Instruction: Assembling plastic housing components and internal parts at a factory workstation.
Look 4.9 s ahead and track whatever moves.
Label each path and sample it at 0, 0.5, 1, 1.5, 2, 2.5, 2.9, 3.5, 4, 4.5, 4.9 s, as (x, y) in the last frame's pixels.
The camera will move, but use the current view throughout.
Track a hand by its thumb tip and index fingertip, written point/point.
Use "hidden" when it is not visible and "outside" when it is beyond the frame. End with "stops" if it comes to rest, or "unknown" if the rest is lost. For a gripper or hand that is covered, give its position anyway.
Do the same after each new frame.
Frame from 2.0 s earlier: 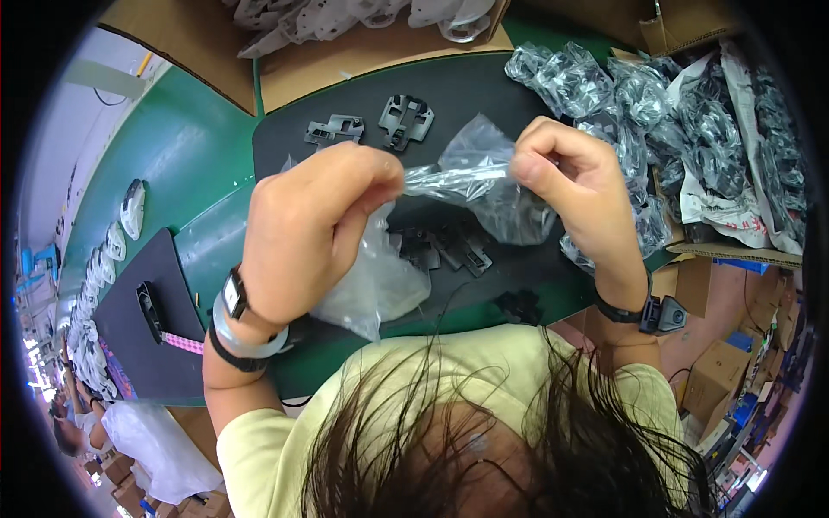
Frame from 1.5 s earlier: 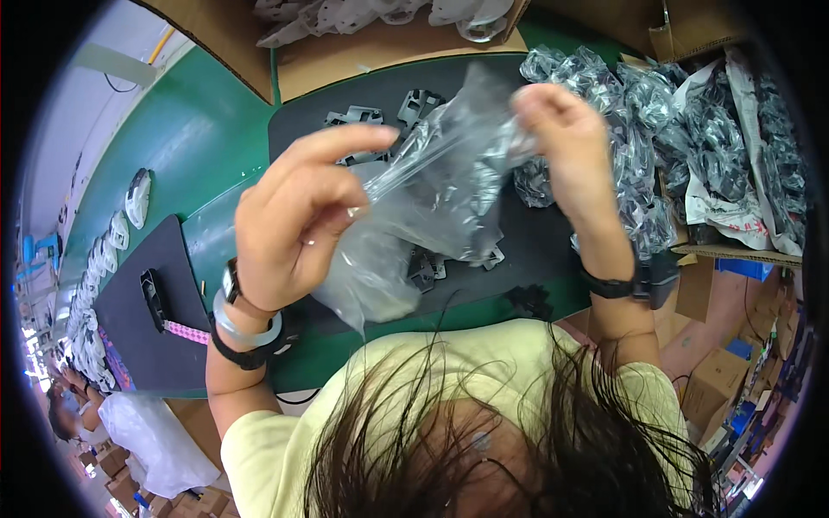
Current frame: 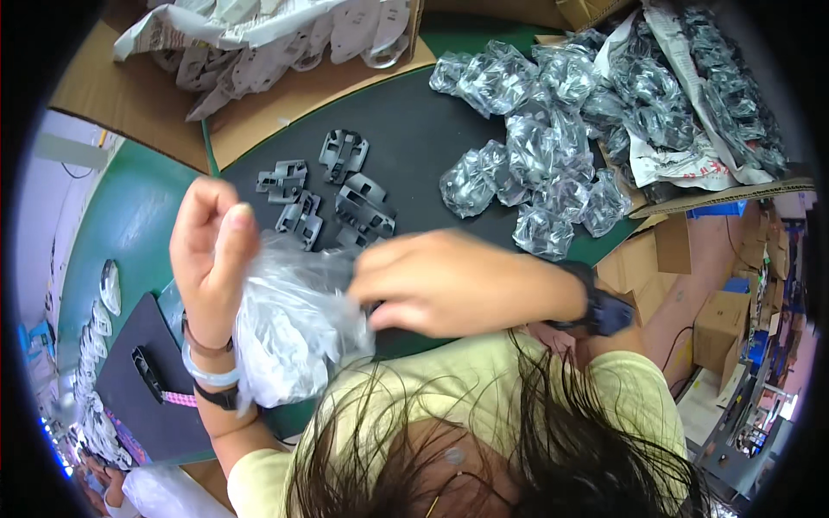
bunch of empty clear plastic bags: (291, 330) (332, 281) (338, 288) (334, 293) (291, 297) (241, 383) (230, 363) (256, 257) (347, 286) (343, 299) (358, 283)
clear bag with black part: (470, 181) (458, 135) (410, 151) (402, 184) (356, 188) (303, 240) (343, 214) hidden hidden hidden hidden
clear bag with black part: hidden hidden hidden hidden hidden (448, 215) (448, 215) (474, 193) (424, 174) (427, 141) (433, 116)
left hand: (243, 210)/(234, 225) (369, 187)/(347, 97) (405, 227)/(384, 151) (349, 191)/(348, 170) (293, 205)/(289, 195) (241, 273)/(234, 262) (157, 324)/(171, 318) (241, 265)/(238, 240) (415, 211)/(393, 114) (405, 219)/(363, 142) (386, 153)/(408, 146)
right hand: (387, 290)/(377, 273) (462, 170)/(456, 64) (449, 112)/(429, 80) (433, 170)/(422, 132) (396, 130)/(394, 124) (376, 143)/(380, 134) (411, 216)/(394, 178) (491, 193)/(472, 164) (461, 160)/(452, 115) (443, 152)/(462, 135) (444, 138)/(453, 104)

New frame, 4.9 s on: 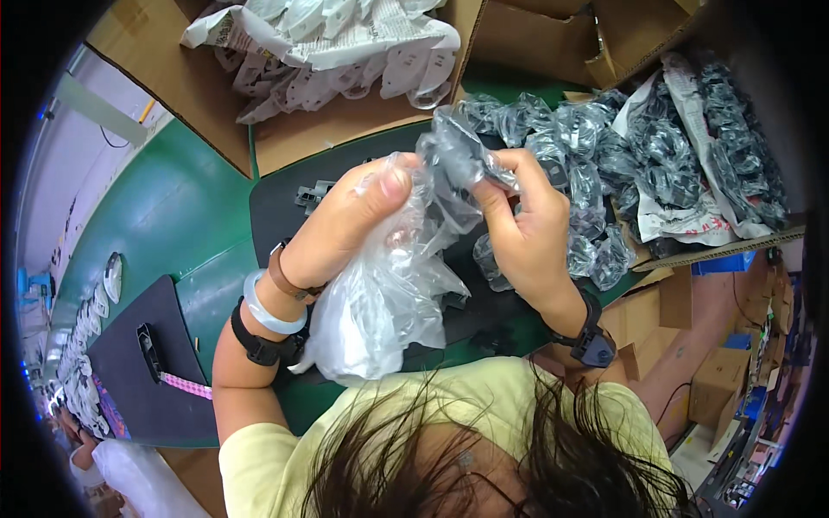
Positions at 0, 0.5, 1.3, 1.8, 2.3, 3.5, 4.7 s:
bunch of empty clear plastic bags: (376, 298) (358, 275) (371, 309) (333, 285) (315, 301) (380, 281) (383, 288)
clear bag with black part: (460, 162) (455, 189) (446, 218) (428, 209) (435, 217) hidden hidden
clear bag with black part: hidden (507, 263) (507, 263) (507, 263) (507, 263) (480, 194) (433, 215)
left hand: (417, 188)/(434, 185) (377, 198)/(352, 173) (414, 224)/(403, 215) (384, 206)/(372, 197) (323, 205)/(332, 186) (394, 224)/(408, 202) (394, 217)/(386, 211)
right hand: (467, 183)/(478, 153) (506, 162)/(504, 208) (491, 182)/(486, 227) (457, 187)/(449, 174) (463, 199)/(462, 197) (547, 182)/(533, 178) (502, 246)/(488, 237)

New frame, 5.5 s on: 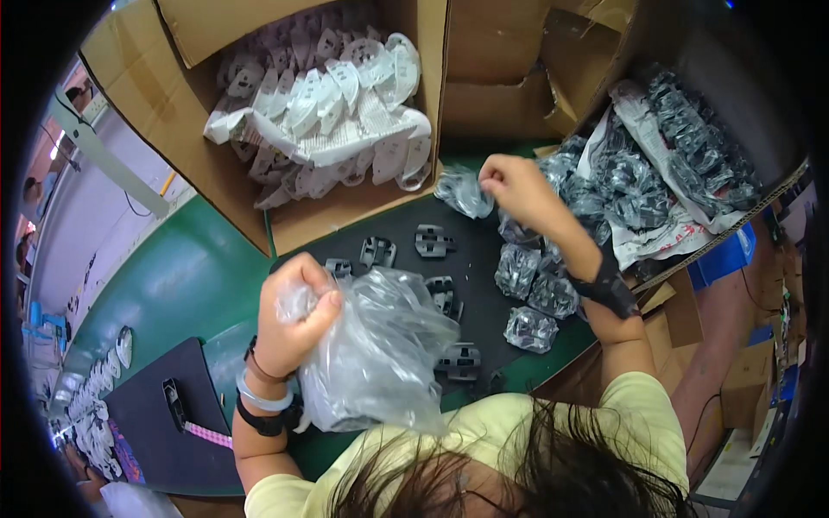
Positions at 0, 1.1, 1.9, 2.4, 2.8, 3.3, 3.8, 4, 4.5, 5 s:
bunch of empty clear plastic bags: (369, 350) (398, 317) (384, 337) (373, 329) (384, 334) (393, 334) (387, 318) (383, 322) (381, 323) (380, 342)
clear bag with black part: hidden (436, 252) (438, 275) hidden hidden hidden hidden hidden hidden hidden
clear bag with black part: (531, 329) (531, 329) (531, 329) (527, 307) (524, 291) (456, 254) (436, 247) (431, 286) (427, 293) (434, 277)
left hand: (340, 298)/(319, 294) (423, 255)/(413, 251) (389, 280)/(377, 268) (357, 266)/(342, 258) (398, 274)/(386, 226) (423, 267)/(411, 266) (371, 258)/(361, 256) (381, 260)/(371, 253) (377, 289)/(379, 277) (318, 297)/(323, 285)
right hand: (482, 186)/(483, 183) (464, 264)/(451, 236) (491, 257)/(488, 251) (479, 309)/(462, 271) (519, 293)/(519, 273) (475, 246)/(476, 220) (496, 265)/(499, 275) (481, 266)/(480, 246) (444, 264)/(444, 261) (433, 346)/(437, 339)

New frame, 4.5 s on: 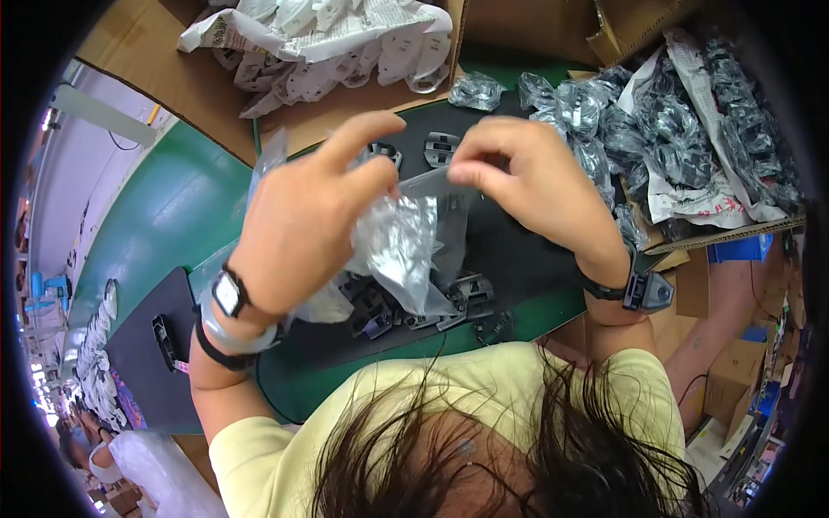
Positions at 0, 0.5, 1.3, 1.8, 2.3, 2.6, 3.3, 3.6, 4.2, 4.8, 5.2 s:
bunch of empty clear plastic bags: (376, 253) (372, 281) (425, 290) (417, 263) (398, 261) (397, 256) (401, 258) (401, 270) (417, 232) (400, 265) (392, 272)
clear bag with black part: (438, 220) (440, 201) hidden hidden hidden hidden hidden hidden hidden hidden hidden
clear bag with black part: (548, 185) (548, 185) (475, 194) (487, 199) (495, 186) (522, 227) (480, 227) (495, 244) hidden hidden hidden
clear bag with black part: hidden hidden hidden hidden hidden hidden (494, 171) (471, 143) (466, 180) (478, 189) (460, 206)
left hand: (373, 209)/(376, 194) (294, 221)/(296, 207) (459, 220)/(459, 152) (426, 180)/(431, 166) (403, 180)/(395, 170) (405, 180)/(408, 162) (407, 194)/(403, 140) (422, 195)/(417, 133) (412, 198)/(422, 176) (408, 192)/(406, 163) (383, 217)/(381, 203)
right hand: (460, 183)/(461, 179) (438, 284)/(444, 276) (500, 204)/(496, 202) (487, 202)/(491, 189) (535, 195)/(514, 172) (517, 176)/(475, 137) (502, 128)/(496, 127) (476, 112)/(468, 113) (492, 202)/(468, 141) (495, 149)/(477, 135) (466, 189)/(452, 180)

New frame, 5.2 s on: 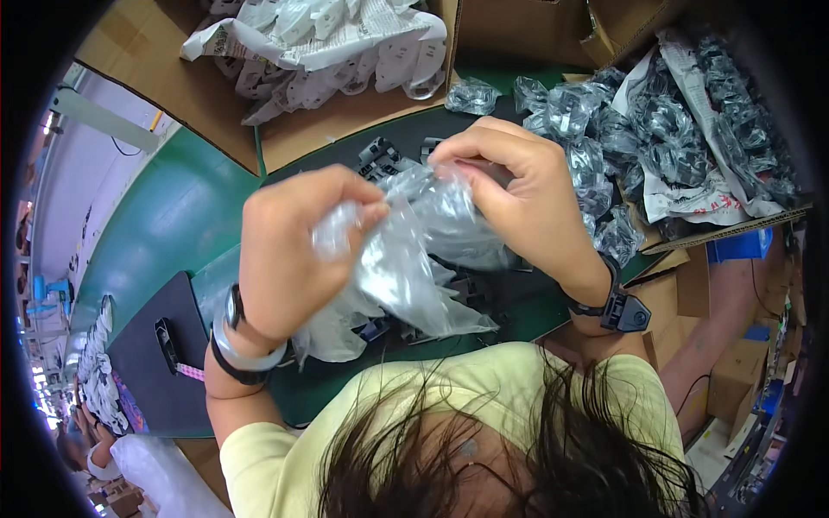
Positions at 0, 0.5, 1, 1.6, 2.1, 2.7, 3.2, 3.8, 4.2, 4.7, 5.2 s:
bunch of empty clear plastic bags: (382, 272) (363, 257) (371, 228) (411, 254) (372, 245) (358, 267) (386, 298) (323, 239) (215, 202) (325, 121) (554, 87)
clear bag with black part: (471, 96) (471, 96) (475, 115) (418, 160) (470, 155) (444, 181) (446, 250) hidden hidden hidden hidden
clear bag with black part: (447, 207) (407, 220) hidden hidden hidden hidden hidden hidden hidden hidden hidden
clear bag with black part: hidden (502, 149) (502, 149) (502, 149) (502, 149) (502, 149) (502, 149) (450, 211) (458, 208) hidden hidden
left hand: (372, 220)/(369, 206) (339, 205)/(339, 191) (342, 177)/(345, 161) (374, 193)/(400, 173) (356, 192)/(369, 178) (353, 168)/(363, 169) (382, 230)/(376, 226) (355, 206)/(364, 193) (254, 207)/(271, 179) (327, 149)/(341, 115) (582, 89)/(584, 47)
right hand: (453, 190)/(439, 182) (438, 221)/(434, 213) (480, 114)/(483, 98) (478, 204)/(474, 191) (557, 139)/(532, 131) (483, 170)/(443, 126) (509, 142)/(500, 133) (450, 191)/(450, 182) (453, 139)/(464, 148) (374, 208)/(365, 143) (592, 78)/(569, 56)

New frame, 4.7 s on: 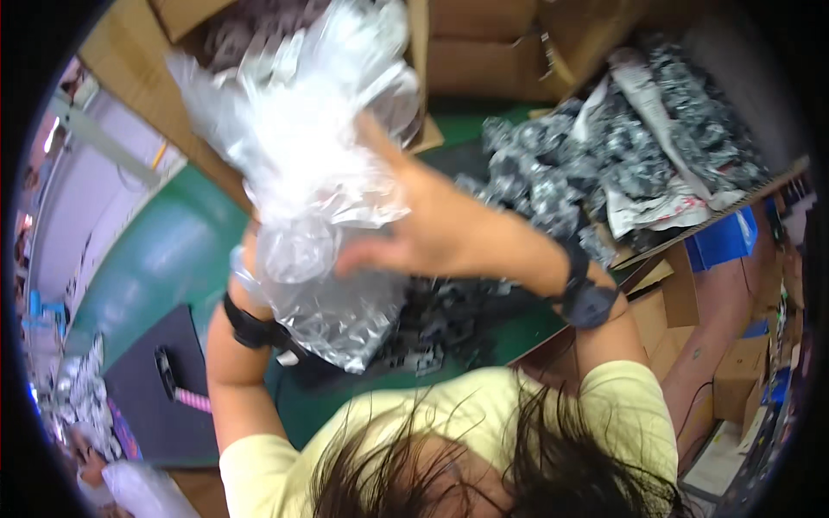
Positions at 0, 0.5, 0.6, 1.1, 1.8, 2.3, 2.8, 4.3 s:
bunch of empty clear plastic bags: (311, 168) (513, 125) (559, 116) (502, 123) hidden hidden hidden hidden
black plastic part: (477, 354) (477, 354) (477, 354) (477, 354) (477, 354) (477, 354) (477, 354) (479, 264)
newspaper sheet: (317, 93) (317, 93) (317, 93) (317, 93) (317, 93) (317, 93) (317, 93) (274, 78)
left hand: (313, 193)/(325, 162) (538, 124)/(541, 83) (543, 108)/(547, 76) (485, 90)/(505, 92) (350, 164)/(364, 158) (343, 187)/(353, 184) (359, 175)/(374, 169) (375, 108)/(363, 45)
right hand: (354, 245)/(345, 188) (547, 112)/(527, 94) (547, 92)/(526, 77) (501, 134)/(497, 91) outside outside/(504, 3) outside/(555, 15) (493, 290)/(487, 260)

